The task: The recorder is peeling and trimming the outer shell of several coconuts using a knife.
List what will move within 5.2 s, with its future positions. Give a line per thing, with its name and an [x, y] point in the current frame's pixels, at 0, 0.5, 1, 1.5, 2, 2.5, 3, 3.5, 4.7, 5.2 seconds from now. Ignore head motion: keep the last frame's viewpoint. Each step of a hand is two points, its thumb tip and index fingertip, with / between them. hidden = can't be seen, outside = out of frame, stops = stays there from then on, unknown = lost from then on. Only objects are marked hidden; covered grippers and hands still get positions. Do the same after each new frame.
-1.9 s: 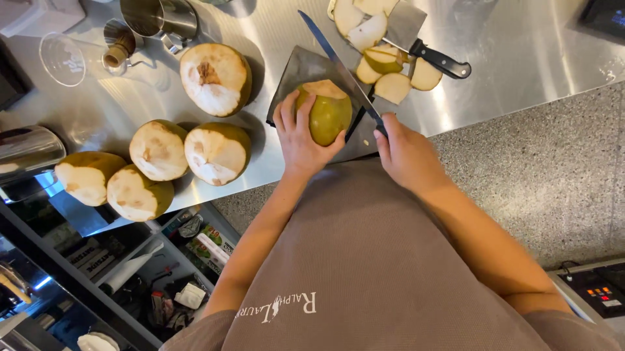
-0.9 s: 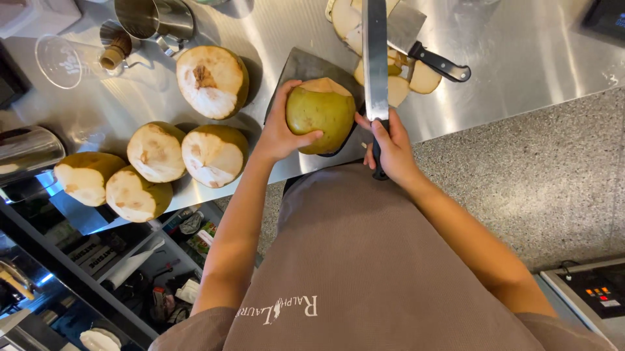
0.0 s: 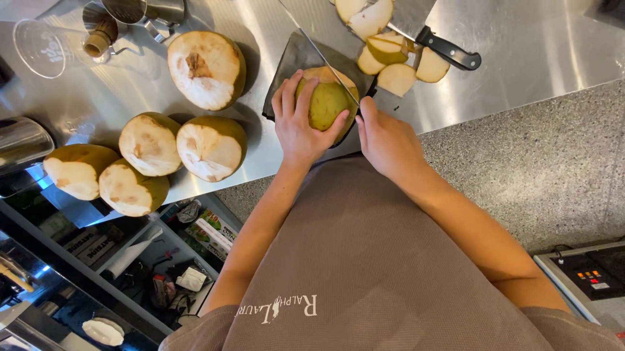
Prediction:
green coconut: [327, 101] [326, 100] [325, 100] [324, 99] [323, 100] [321, 101] [322, 105] [330, 109] [342, 114] [331, 103]
long knife with black handle: [327, 64] [335, 73] [338, 65] [327, 66] [333, 75] [340, 86] [339, 84] [350, 88] [384, 70] [372, 54]
left hand: [344, 111]/[314, 81] [342, 110]/[313, 79] [342, 111]/[312, 82] [340, 109]/[311, 78] [339, 108]/[309, 78] [337, 108]/[308, 79] [334, 109]/[305, 76] [341, 114]/[317, 79] [363, 141]/[312, 94] [354, 122]/[320, 84]
right hand: [357, 120]/[369, 115] [368, 128]/[377, 115] [369, 119]/[376, 107] [359, 122]/[368, 111] [363, 130]/[374, 123] [374, 138]/[381, 126] [374, 134]/[379, 122] [375, 135]/[382, 128] [389, 110]/[382, 98] [382, 117]/[384, 106]

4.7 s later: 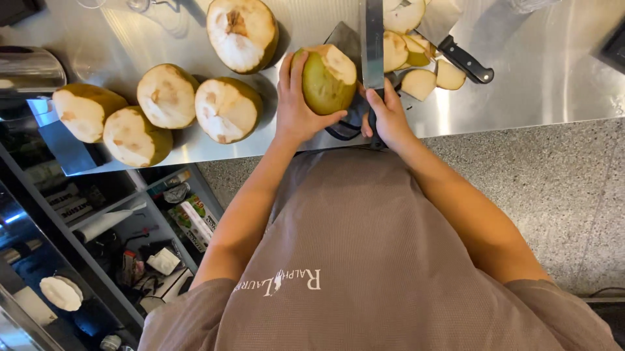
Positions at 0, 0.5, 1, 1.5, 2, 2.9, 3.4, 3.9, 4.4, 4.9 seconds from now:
green coconut: [326, 80] [318, 66] [306, 62] [307, 57] [306, 58] [302, 48] [310, 51] [309, 50] [307, 81] [309, 85]
long knife with black handle: [373, 54] [364, 33] [314, 40] [332, 76] [327, 60] [328, 59] [332, 56] [345, 60] [364, 57] [364, 58]
left hand: [342, 113]/[302, 52] [336, 91]/[310, 43] [325, 87]/[296, 46] [325, 81]/[298, 41] [324, 78]/[295, 39] [326, 86]/[281, 20] [320, 84]/[288, 19] [318, 79]/[288, 17] [318, 122]/[287, 67] [307, 108]/[280, 58]
right hand: [371, 92]/[368, 82] [364, 93]/[368, 87] [334, 101]/[344, 96] [345, 120]/[355, 115] [347, 108]/[357, 104] [341, 101]/[351, 96] [345, 92]/[356, 86] [356, 100]/[367, 82] [358, 90]/[369, 76] [356, 96]/[358, 82]

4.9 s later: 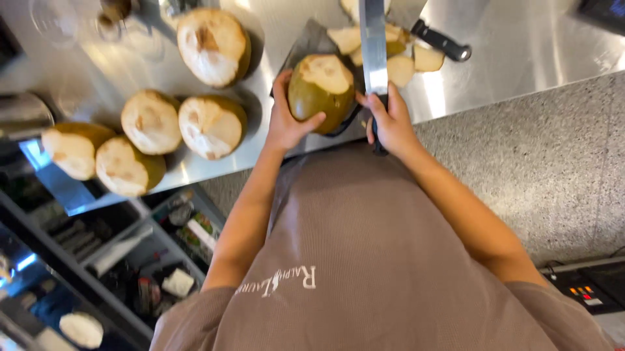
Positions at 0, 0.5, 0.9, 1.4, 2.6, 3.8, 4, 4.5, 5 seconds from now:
green coconut: [321, 93] [315, 79] [308, 73] [308, 70] [319, 71] [324, 64] [320, 64] [318, 61] [321, 56]
long knife with black handle: [374, 59] [330, 45] [327, 59] [332, 56] [334, 48] [348, 42] [335, 45] [334, 53] [342, 64]
left hand: [323, 116]/[289, 71] [331, 99]/[303, 67] [329, 93]/[306, 62] [327, 87]/[303, 58] [322, 85]/[301, 53] [345, 88]/[306, 44] [343, 87]/[304, 44] [339, 84]/[306, 42] [339, 78]/[307, 35]
right hand: [371, 97]/[370, 82] [350, 111]/[359, 101] [346, 116]/[356, 108] [352, 116]/[358, 110] [353, 94]/[362, 82] [362, 95]/[373, 83] [351, 97]/[361, 88] [348, 99]/[357, 94] [364, 118]/[372, 113]

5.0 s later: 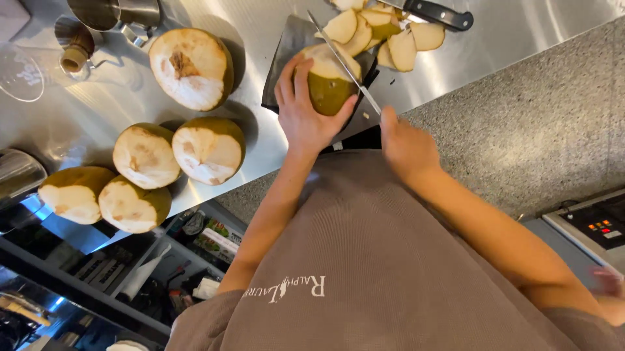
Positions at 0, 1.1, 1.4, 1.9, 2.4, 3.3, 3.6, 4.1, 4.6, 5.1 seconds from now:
green coconut: [329, 79] [329, 86] [335, 84] [334, 79] [341, 70] [335, 78] [331, 81] [321, 81] stops
long knife with black handle: [350, 72] [356, 68] [360, 63] [354, 46] [363, 52] [386, 44] [374, 45] [318, 54] [327, 59] [341, 76]
left hand: [353, 97]/[311, 61] [339, 103]/[302, 66] [343, 105]/[305, 63] [343, 101]/[300, 62] [363, 92]/[311, 53] [355, 100]/[295, 66] [347, 98]/[297, 72] [338, 94]/[295, 73] [339, 96]/[300, 73] [333, 93]/[295, 69]
right hand: [383, 127]/[392, 119] [380, 111]/[389, 91] [381, 105]/[389, 83] [379, 87]/[388, 70] [390, 98]/[397, 85] [389, 70]/[384, 54] [389, 94]/[395, 69] [352, 108]/[359, 97] [365, 117]/[369, 106] [388, 131]/[388, 116]

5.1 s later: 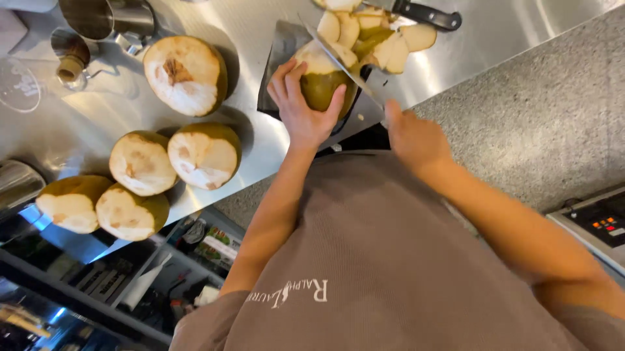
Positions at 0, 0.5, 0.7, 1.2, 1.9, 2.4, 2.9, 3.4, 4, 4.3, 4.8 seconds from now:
green coconut: [327, 78] [331, 64] [333, 69] [338, 61] [343, 55] [343, 49] [336, 72] [332, 55] [332, 45] [334, 46] [338, 50]
long knife with black handle: [348, 71] [351, 44] [363, 58] [361, 33] [368, 41] [374, 34] [431, 10] [337, 34] [352, 26] [357, 32] [364, 31]
left hand: [342, 87]/[305, 64] [340, 75]/[306, 50] [341, 81]/[308, 53] [339, 73]/[310, 44] [370, 79]/[328, 38] [363, 74]/[318, 36] [357, 104]/[305, 65] [356, 77]/[303, 42] [354, 69]/[303, 27] [352, 73]/[306, 27] [352, 80]/[310, 31]
right hand: [396, 123]/[396, 108] [385, 83]/[385, 72] [395, 100]/[400, 86] [383, 75]/[388, 58] [393, 81]/[400, 65] [389, 66]/[400, 52] [424, 39]/[431, 23] [377, 80]/[384, 68] [380, 58]/[379, 41] [385, 72]/[387, 50] [378, 64]/[385, 50]

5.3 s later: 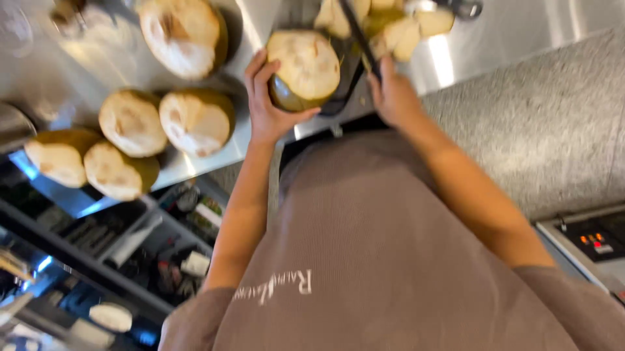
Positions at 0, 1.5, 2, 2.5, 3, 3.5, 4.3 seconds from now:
green coconut: [303, 70] [281, 59] [279, 52] [291, 44] [285, 95] [278, 66] [281, 60]
long knife with black handle: [359, 37] [308, 50] [309, 44] [323, 38] [336, 51] [339, 39] [300, 43]
left hand: [317, 109]/[276, 63] [307, 78]/[267, 42] [304, 74]/[263, 33] [307, 67]/[270, 25] [301, 135]/[262, 98] [300, 94]/[256, 56] [308, 84]/[273, 50]
right hand: [371, 81]/[385, 51] [322, 99]/[332, 90] [331, 101]/[339, 92] [339, 76]/[341, 58] [335, 85]/[336, 74] [334, 66]/[339, 47] [326, 102]/[334, 96]

